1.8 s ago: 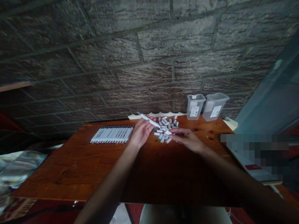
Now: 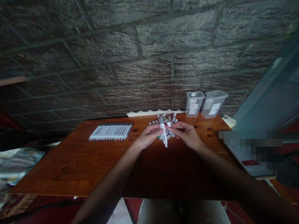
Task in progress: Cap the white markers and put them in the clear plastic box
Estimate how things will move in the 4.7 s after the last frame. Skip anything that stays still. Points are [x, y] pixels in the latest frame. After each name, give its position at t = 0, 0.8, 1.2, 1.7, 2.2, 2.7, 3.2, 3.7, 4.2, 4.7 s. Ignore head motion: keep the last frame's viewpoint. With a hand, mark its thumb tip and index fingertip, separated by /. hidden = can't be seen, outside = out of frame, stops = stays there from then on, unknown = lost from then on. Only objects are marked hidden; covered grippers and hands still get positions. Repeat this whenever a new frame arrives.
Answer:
white marker: [164, 134] [161, 126] [166, 127] [172, 131] [180, 126] [187, 121] [188, 127] [186, 128] [194, 122] [188, 124]
white marker cap with green end: [169, 124] [172, 125] [168, 124] [163, 123] [158, 121] [163, 125] [164, 126] [163, 124] [162, 123] [164, 125]
left hand: [164, 131]/[168, 127] [163, 127]/[164, 122] [167, 132]/[168, 127] [169, 133]/[170, 127] [157, 120]/[155, 125] [161, 125]/[163, 125] [163, 125]/[165, 124] [162, 125]/[165, 125] [162, 123]/[162, 125] [162, 125]/[165, 123]
right hand: [170, 130]/[171, 129] [173, 126]/[171, 126] [171, 128]/[170, 124] [176, 123]/[175, 122] [184, 115]/[183, 120] [190, 111]/[181, 120] [175, 125]/[173, 123] [173, 128]/[171, 124] [181, 118]/[180, 117] [175, 126]/[172, 123]

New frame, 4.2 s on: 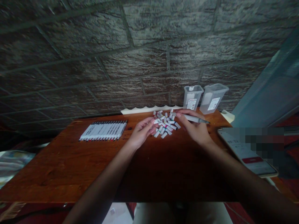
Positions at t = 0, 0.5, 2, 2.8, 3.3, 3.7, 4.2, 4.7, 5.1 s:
white marker: [192, 119] [186, 122] [184, 117] [182, 121] [188, 117] [184, 120] [176, 127] [186, 122] [178, 125]
white marker cap with green end: [156, 121] [159, 123] [154, 120] [159, 127] [154, 125] [157, 127] stops
left hand: [156, 122]/[157, 123] [157, 124]/[160, 121] [158, 126]/[156, 120] [163, 131]/[161, 126] [159, 127]/[159, 125] [159, 129]/[161, 127] stops
right hand: [178, 116]/[176, 114] [171, 124]/[168, 121] [180, 122]/[177, 117] [171, 124]/[168, 123] [174, 123]/[174, 124] [172, 126]/[169, 125] [169, 131]/[165, 126] [175, 124]/[172, 121] [172, 128]/[169, 123]

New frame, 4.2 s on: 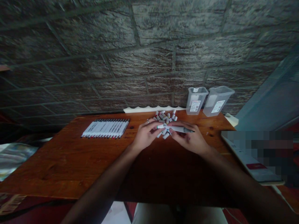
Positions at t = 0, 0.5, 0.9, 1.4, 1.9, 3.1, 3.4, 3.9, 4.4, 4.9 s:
white marker: [179, 129] [190, 124] [182, 127] [188, 120] [179, 123] [158, 112] [163, 113] [175, 124] [172, 123] [172, 123]
white marker cap with green end: [160, 127] [160, 127] [162, 128] [159, 125] [162, 127] [156, 125] [158, 126] [167, 131] [158, 127] [159, 126]
left hand: [163, 130]/[165, 126] [163, 130]/[165, 125] [164, 131]/[166, 126] [162, 129]/[163, 124] [164, 131]/[166, 125] [158, 121]/[160, 120] [160, 124]/[162, 123] [170, 134]/[170, 131] [165, 129]/[164, 125] [163, 126]/[164, 123]
right hand: [173, 133]/[169, 127] [179, 125]/[176, 123] [175, 129]/[172, 124] [179, 123]/[178, 118] [172, 129]/[172, 130] [186, 116]/[193, 123] [186, 115]/[193, 123] [177, 122]/[176, 125] [178, 120]/[176, 127] [177, 120]/[174, 127]

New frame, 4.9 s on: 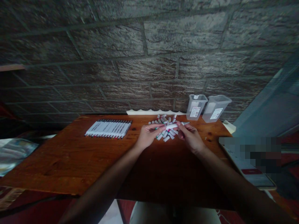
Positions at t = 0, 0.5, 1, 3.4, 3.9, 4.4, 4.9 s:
white marker: [173, 126] [174, 125] [175, 126] [181, 127] [185, 122] [176, 146] [171, 139]
white marker cap with green end: [161, 128] [161, 127] [162, 128] [167, 128] [178, 128] [168, 136] [164, 127]
left hand: [165, 128]/[165, 125] [164, 131]/[165, 125] [166, 131]/[165, 125] [165, 131]/[167, 126] [160, 125]/[162, 119] [160, 125]/[164, 121] [162, 127]/[165, 123]
right hand: [178, 123]/[175, 130] [181, 122]/[178, 128] [180, 121]/[178, 129] [184, 119]/[187, 131] [188, 116]/[184, 122] [169, 140]/[163, 142] [169, 138]/[167, 142]

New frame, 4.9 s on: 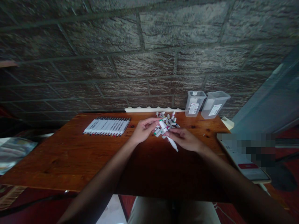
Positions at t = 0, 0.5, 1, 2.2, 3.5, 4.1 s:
white marker: [169, 137] [168, 139] [169, 139] [185, 128] [176, 132] [170, 130]
white marker cap with green end: [163, 124] [163, 127] [162, 126] [190, 122] [172, 121] [166, 127]
left hand: [160, 124]/[163, 121] [161, 126]/[162, 122] [160, 125]/[160, 121] [148, 114]/[154, 115] [155, 119]/[158, 118] [164, 128]/[165, 125]
right hand: [167, 135]/[166, 140] [164, 138]/[164, 140] [164, 138]/[163, 139] [199, 110]/[191, 131] [173, 124]/[171, 125] [167, 134]/[165, 134]

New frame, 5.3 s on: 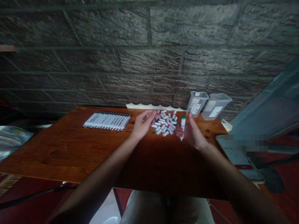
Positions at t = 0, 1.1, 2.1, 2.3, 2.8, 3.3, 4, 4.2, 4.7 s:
white marker: [183, 128] [172, 131] [145, 116] [144, 115] [144, 115] [144, 116] [146, 116] [147, 118] [150, 111]
white marker cap with green end: [183, 121] [165, 123] [138, 109] [137, 109] [137, 109] [137, 109] [138, 110] [140, 110] [140, 107]
left hand: [157, 112]/[159, 113] [163, 120]/[164, 116] [138, 102]/[138, 104] [136, 101]/[137, 103] [135, 101]/[136, 104] [134, 101]/[136, 104] [136, 102]/[137, 104] [139, 103]/[139, 103] [143, 108]/[140, 100]
right hand: [188, 112]/[182, 127] [170, 128]/[169, 124] [159, 136]/[158, 134] [162, 129]/[161, 129] [162, 133]/[161, 126] [166, 135]/[164, 127] [163, 132]/[159, 126] [158, 135]/[154, 130] [168, 131]/[164, 127]

